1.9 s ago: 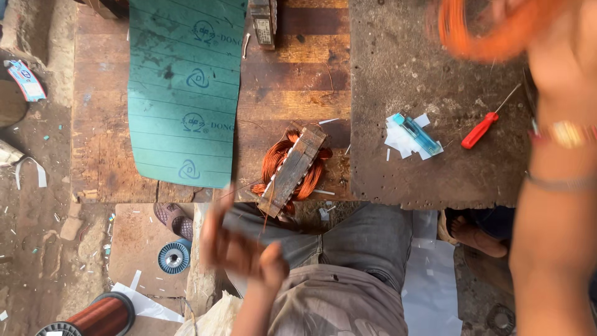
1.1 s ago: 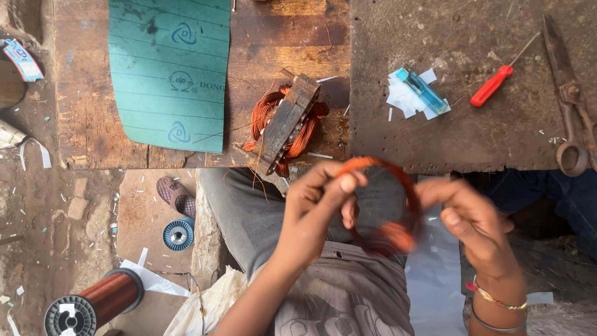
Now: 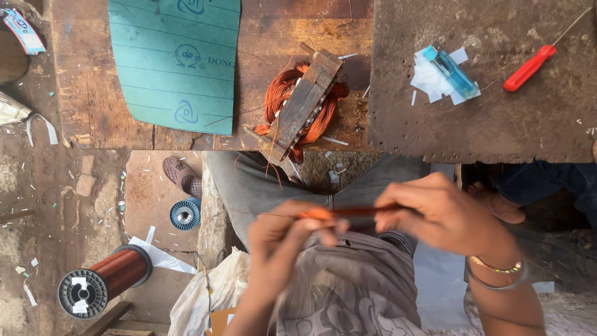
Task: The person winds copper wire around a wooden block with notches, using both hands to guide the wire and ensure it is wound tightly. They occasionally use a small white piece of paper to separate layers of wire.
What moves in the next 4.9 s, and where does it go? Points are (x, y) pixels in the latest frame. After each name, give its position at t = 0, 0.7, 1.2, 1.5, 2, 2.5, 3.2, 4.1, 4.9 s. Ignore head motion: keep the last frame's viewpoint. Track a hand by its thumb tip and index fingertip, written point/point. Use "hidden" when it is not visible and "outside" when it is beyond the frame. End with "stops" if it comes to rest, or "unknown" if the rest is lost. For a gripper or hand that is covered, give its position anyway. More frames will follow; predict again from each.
loose copper wire coil: (347, 213) (350, 207) (411, 211) (411, 162) (436, 140) (435, 132) (391, 103) (362, 88) (355, 87)
left hand: (322, 225)/(333, 225) (308, 213)/(320, 232) (363, 219)/(369, 223) (284, 168)/(234, 104) (231, 102)/(247, 88) (268, 82)/(266, 77) (270, 81)/(270, 72) (261, 104)/(259, 99) (264, 121)/(262, 112)
right hand: (380, 223)/(381, 217) (405, 234)/(434, 178) (354, 225)/(379, 187) (363, 168)/(384, 118) (333, 144)/(346, 87) (319, 143)/(335, 99) (330, 134)/(332, 126) (341, 117)/(336, 104) (324, 120)/(327, 98)

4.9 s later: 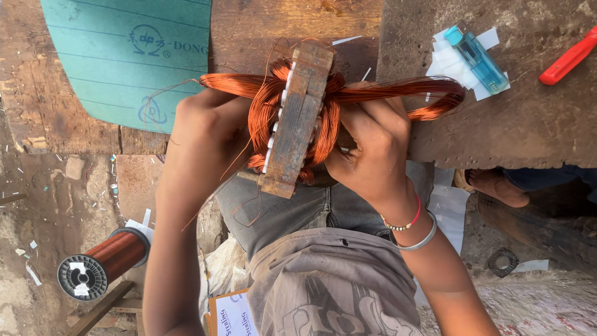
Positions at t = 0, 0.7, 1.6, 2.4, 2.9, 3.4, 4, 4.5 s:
notched block with copper windings: (297, 119) (291, 115) (284, 116) (290, 117) (290, 117) (290, 125) (293, 118) (296, 117)
small white paper piece: hidden hidden hidden (357, 206) (348, 214) hidden hidden hidden
left hand: (254, 126)/(251, 117) (258, 132)/(258, 119) (223, 154)/(237, 124) (346, 217)/(347, 201) (331, 223)/(332, 208) (228, 126)/(228, 113) (249, 121)/(259, 98) (269, 110)/(262, 101)
right hand: (324, 127)/(329, 102) (320, 122)/(324, 97) (431, 151)/(440, 130) (365, 208)/(366, 200) (348, 219)/(351, 205) (338, 131)/(332, 123) (330, 131)/(331, 112) (324, 129)/(325, 108)

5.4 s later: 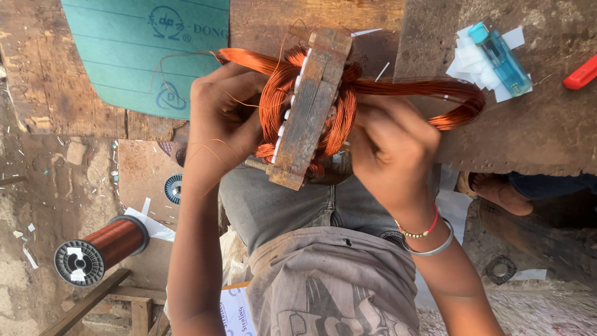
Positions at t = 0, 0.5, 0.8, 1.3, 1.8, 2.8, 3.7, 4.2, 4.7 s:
notched block with copper windings: (310, 108) (307, 105) (304, 99) (310, 110) (311, 108) (328, 106) (333, 110) (327, 107) (333, 109)
loose copper wire coil: (373, 89) (374, 84) (371, 79) (373, 90) (369, 92) (347, 177) (339, 169) (334, 171) (346, 178)
left hand: (280, 100)/(278, 87) (279, 104)/(278, 88) (285, 95)/(275, 91) (288, 88)/(259, 106) (263, 165)/(262, 128) (265, 70)/(268, 83) (198, 40)/(220, 24) (248, 77)/(283, 64) (280, 103)/(300, 91)
right hand: (361, 116)/(352, 107) (353, 117)/(347, 95) (349, 115)/(344, 109) (346, 130)/(346, 124) (388, 113)/(400, 79) (365, 121)/(368, 119) (376, 141)/(365, 130) (369, 149)/(376, 158) (362, 134)/(350, 123)

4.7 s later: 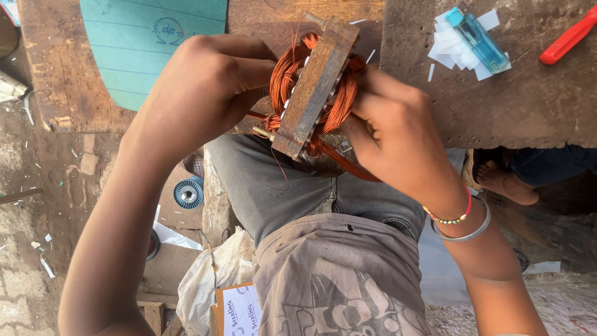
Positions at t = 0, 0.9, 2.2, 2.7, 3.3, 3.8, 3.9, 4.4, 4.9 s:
notched block with copper windings: (314, 89) (315, 90) (315, 91) (308, 90) (304, 87) (299, 91) (306, 88) (308, 90) (309, 94)
loose copper wire coil: (334, 157) (337, 158) (346, 167) (343, 166) (345, 164) (345, 166) (346, 165) (346, 172) (337, 176)
left hand: (267, 89)/(285, 77) (262, 96)/(270, 88) (274, 99)/(285, 81) (266, 109)/(282, 89) (264, 111)/(270, 93) (267, 111)/(265, 93) (266, 109)/(274, 89) (271, 110)/(275, 90) (267, 103)/(281, 86)
right hand: (346, 115)/(334, 105) (355, 119)/(350, 114) (325, 122)/(325, 105) (312, 121)/(313, 99) (313, 122)/(311, 98) (316, 119)/(315, 102) (315, 121)/(314, 101) (312, 122)/(308, 95) (327, 131)/(324, 116)

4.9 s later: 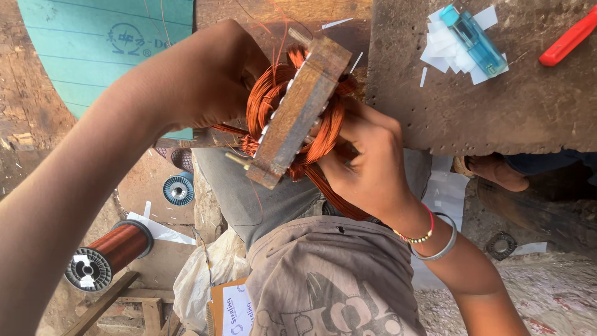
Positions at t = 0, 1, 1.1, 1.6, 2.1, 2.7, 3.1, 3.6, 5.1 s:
notched block with copper windings: (298, 111) (301, 100) (299, 107) (309, 124) (309, 124) (309, 124) (309, 124) (300, 118) (296, 111)
loose copper wire coil: (331, 191) (339, 185) (347, 175) (346, 187) (346, 187) (346, 187) (346, 187) (331, 191) (337, 186)
small white paper piece: hidden hidden hidden hidden (418, 148) (368, 257) (353, 242) hidden hidden
left hand: (254, 115)/(268, 94) (258, 91)/(270, 76) (265, 93)/(276, 72) (222, 142)/(212, 141) (228, 213)/(217, 218) (355, 264)/(350, 246) (336, 255)/(339, 242) (224, 90)/(232, 77) (250, 108)/(269, 97)
right hand: (319, 144)/(315, 129) (346, 146)/(339, 128) (405, 126)/(398, 101) (443, 104)/(439, 72) (420, 168)/(426, 148) (373, 251)/(379, 250) (360, 245)/(363, 229) (329, 145)/(328, 141) (330, 130)/(332, 124)

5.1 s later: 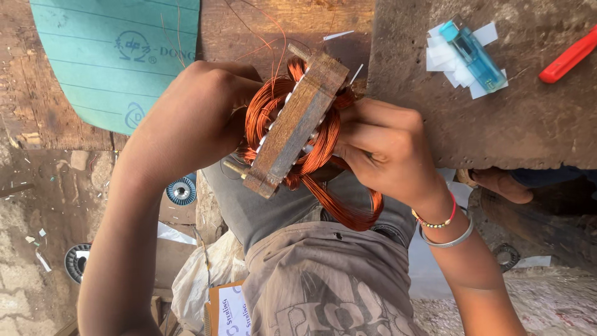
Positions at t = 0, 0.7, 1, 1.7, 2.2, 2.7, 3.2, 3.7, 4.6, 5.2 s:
notched block with copper windings: (296, 124) (292, 124) (294, 127) (298, 167) (281, 141) (278, 132) (253, 134) (256, 124) (266, 128) (268, 132)
loose copper wire coil: (336, 198) (333, 203) (334, 206) (339, 187) (328, 182) (331, 200) (346, 183) (371, 174) (383, 167) (397, 151)
left hand: (251, 118)/(270, 107) (257, 115)/(269, 104) (239, 128)/(266, 118) (359, 102)/(339, 1) (306, 129)/(235, 53) (304, 108)/(251, 78) (235, 116)/(173, 112) (251, 130)/(183, 131) (263, 97)/(274, 62) (281, 107)/(293, 68)
right hand: (330, 140)/(332, 135) (330, 137)/(324, 137) (330, 158)/(338, 162) (387, 188)/(348, 169) (396, 215)/(350, 178) (389, 226)/(378, 246) (427, 230)/(400, 242) (478, 223)/(456, 258) (492, 208)/(461, 214) (528, 164)/(489, 181)

